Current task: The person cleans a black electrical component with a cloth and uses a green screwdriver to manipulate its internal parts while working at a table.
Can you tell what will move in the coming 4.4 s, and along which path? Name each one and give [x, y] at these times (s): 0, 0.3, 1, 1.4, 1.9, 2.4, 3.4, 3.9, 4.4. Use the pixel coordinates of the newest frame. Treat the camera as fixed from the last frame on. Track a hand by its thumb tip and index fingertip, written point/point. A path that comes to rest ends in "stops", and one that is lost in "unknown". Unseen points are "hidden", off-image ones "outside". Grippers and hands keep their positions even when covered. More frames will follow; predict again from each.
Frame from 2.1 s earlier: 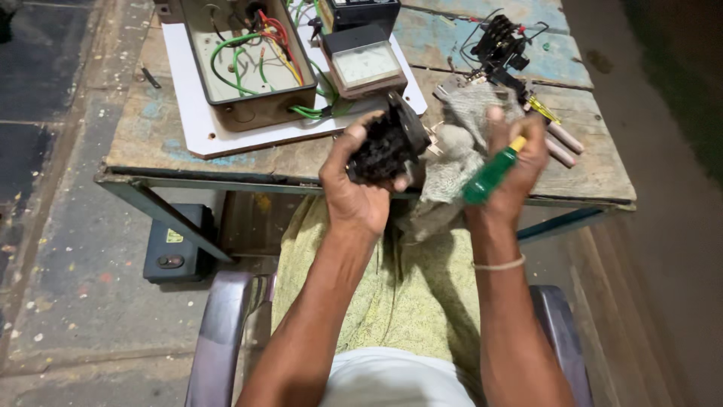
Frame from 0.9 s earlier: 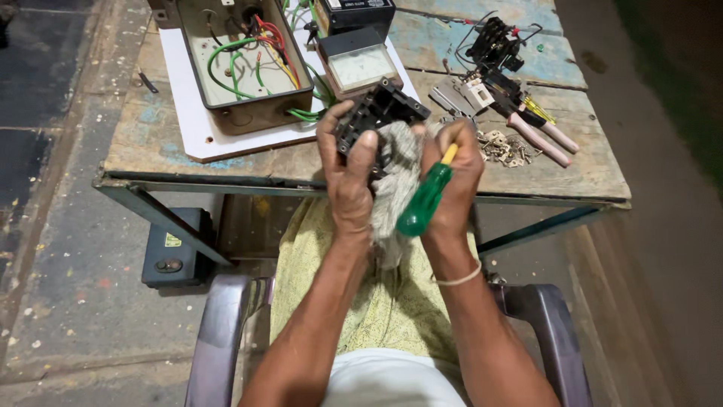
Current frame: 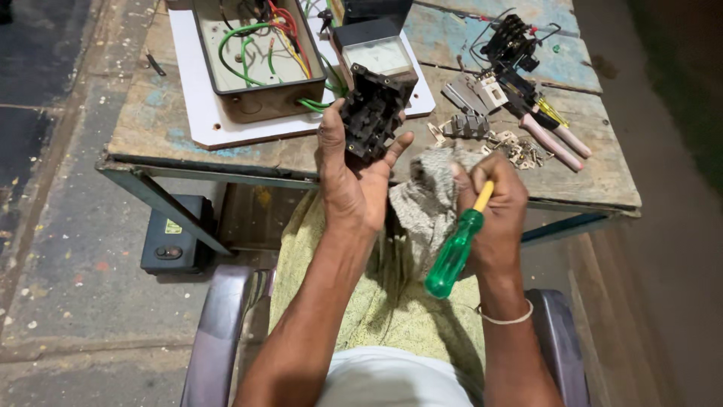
black plastic electrical component: [371, 114] [373, 115] [374, 117] [365, 119] [364, 119] [362, 122] [348, 130] stops
grey cleaning cloth: [427, 206] [436, 182] [397, 166] [448, 164] [458, 165] [481, 155] [383, 154] stops
green-handled screwdriver with yellow shaft: [478, 207] [480, 195] [415, 175] [473, 179] [469, 118] [447, 105] [433, 106] stops
left hand: [328, 122]/[348, 98] [321, 122]/[355, 99] [322, 118]/[358, 100] [306, 118]/[362, 93] [300, 121]/[355, 103] [303, 122]/[361, 105] [298, 110]/[340, 110] [290, 121]/[319, 114] [299, 114]/[334, 116]
right hand: [455, 170]/[479, 195] [464, 151]/[487, 181] [413, 139]/[424, 156] [460, 143]/[484, 166] [462, 109]/[481, 116] [472, 106]/[485, 79] [389, 133]/[391, 108] [390, 135]/[392, 130] [406, 149]/[399, 129]

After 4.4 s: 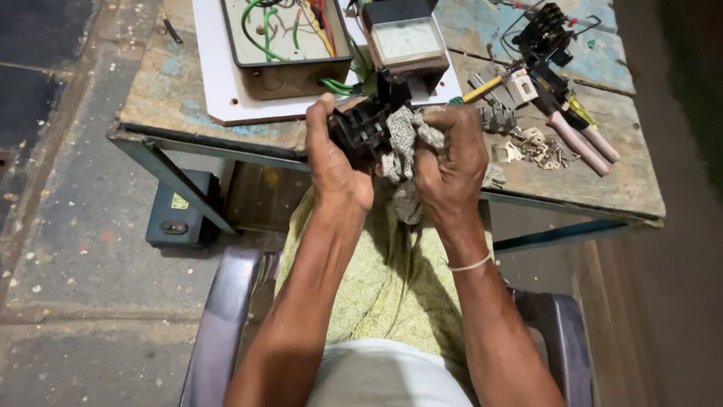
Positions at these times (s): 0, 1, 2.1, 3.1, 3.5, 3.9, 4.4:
grey cleaning cloth: [407, 153] [436, 158] [405, 170] [404, 176] [404, 172] [398, 167] [407, 185]
left hand: [324, 99]/[359, 103] [315, 99]/[368, 113] [318, 101]/[364, 101] [320, 104]/[361, 102] [327, 106]/[363, 100] [341, 108]/[373, 102] [326, 102]/[371, 102]
right hand: [432, 144]/[429, 122] [472, 144]/[464, 128] [405, 147]/[405, 126] [405, 136]/[407, 127] [405, 129]/[409, 120] [405, 118]/[406, 107] [416, 143]/[420, 139]

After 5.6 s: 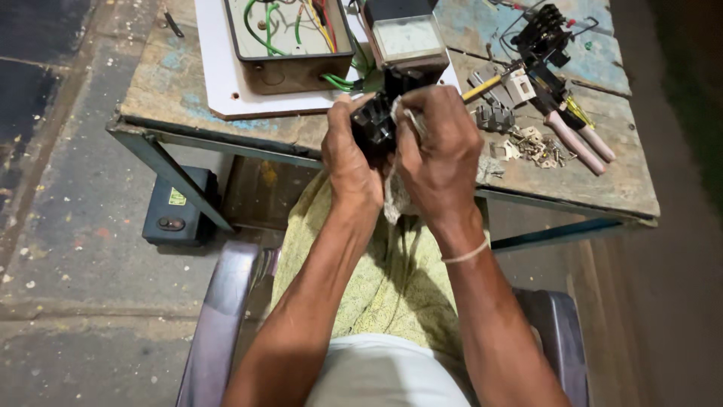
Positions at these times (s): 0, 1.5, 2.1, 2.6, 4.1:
black plastic electrical component: [386, 115] [378, 106] [378, 105] [376, 101] [383, 108]
grey cleaning cloth: [400, 164] [391, 181] [388, 172] stops
left hand: [335, 96]/[372, 92] [322, 95]/[358, 91] [321, 96]/[346, 89] [325, 92]/[355, 93] [328, 95]/[365, 94]
right hand: [409, 118]/[412, 110] [396, 136]/[390, 122] [398, 131]/[393, 119] [392, 140]/[391, 121] [397, 135]/[398, 131]

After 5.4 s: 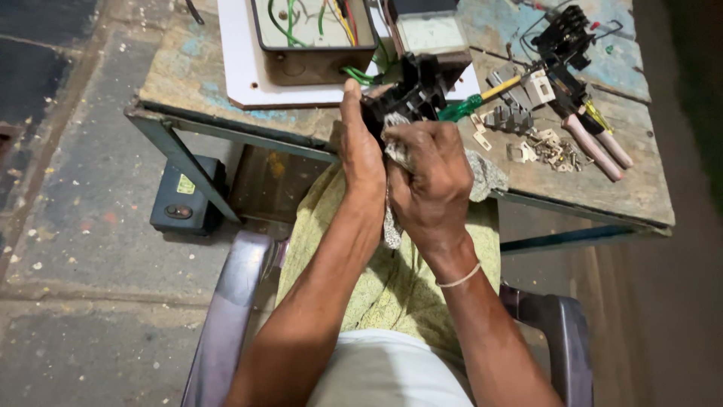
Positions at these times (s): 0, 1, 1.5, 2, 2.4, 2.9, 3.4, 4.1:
grey cleaning cloth: [401, 172] [423, 161] [417, 162] [417, 166] [408, 171] [408, 173] [409, 168] [407, 179]
right hand: [399, 151]/[391, 131] [441, 127]/[446, 109] [412, 154]/[408, 113] [414, 148]/[417, 120] [417, 140]/[411, 111] [422, 151]/[414, 119] [417, 152]/[414, 122] [411, 160]/[416, 135]

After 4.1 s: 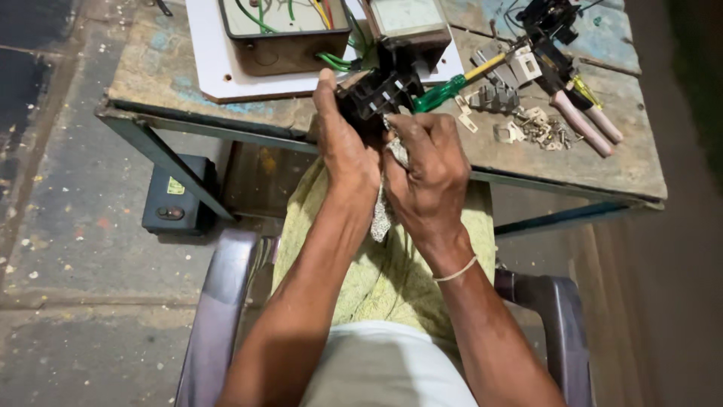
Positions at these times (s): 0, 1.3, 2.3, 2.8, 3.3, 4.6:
black plastic electrical component: [380, 92] [374, 110] [379, 101] [375, 105] stops
grey cleaning cloth: [391, 170] [391, 151] [448, 153] [425, 155] [422, 169] [439, 143]
left hand: [324, 80]/[359, 87] [327, 84]/[375, 82] [322, 77]/[381, 73] [320, 83]/[370, 81] [326, 82]/[371, 94] [323, 81]/[379, 83]
right hand: [395, 150]/[397, 124] [408, 91]/[401, 75] [495, 80]/[500, 72] [440, 117]/[433, 88] [431, 135]/[425, 109] [454, 72]/[460, 66]

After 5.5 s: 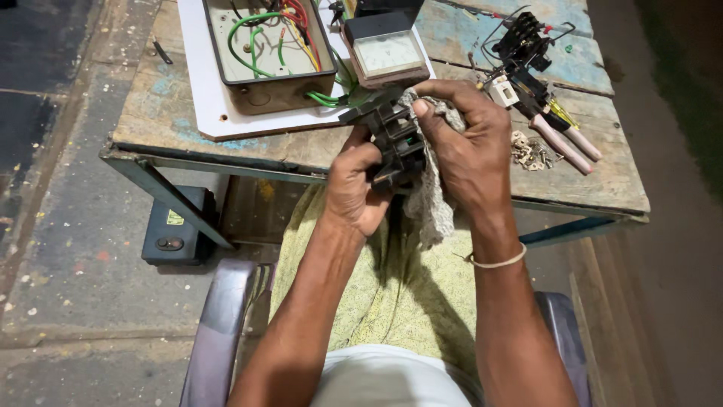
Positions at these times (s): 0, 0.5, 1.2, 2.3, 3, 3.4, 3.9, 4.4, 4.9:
black plastic electrical component: [386, 136] [352, 130] [345, 139] [357, 129] [375, 129] [375, 133] [367, 133] stops
grey cleaning cloth: [430, 175] [416, 187] [396, 195] [399, 228] [403, 241] [394, 253] [427, 209] [397, 209] [415, 168]
left hand: [381, 152]/[392, 110] [338, 113]/[368, 105] [343, 118]/[327, 104] [392, 128]/[355, 99] [410, 143]/[378, 111] [411, 142]/[379, 110] [392, 133]/[372, 103] [393, 130]/[370, 100] [370, 124]/[366, 96]
right hand: [415, 107]/[415, 90] [428, 136]/[429, 125] [394, 136]/[396, 129] [388, 182]/[378, 167] [390, 198]/[383, 182] [392, 202]/[383, 186] [448, 152]/[435, 148] [417, 186]/[398, 178] [444, 119]/[447, 106]

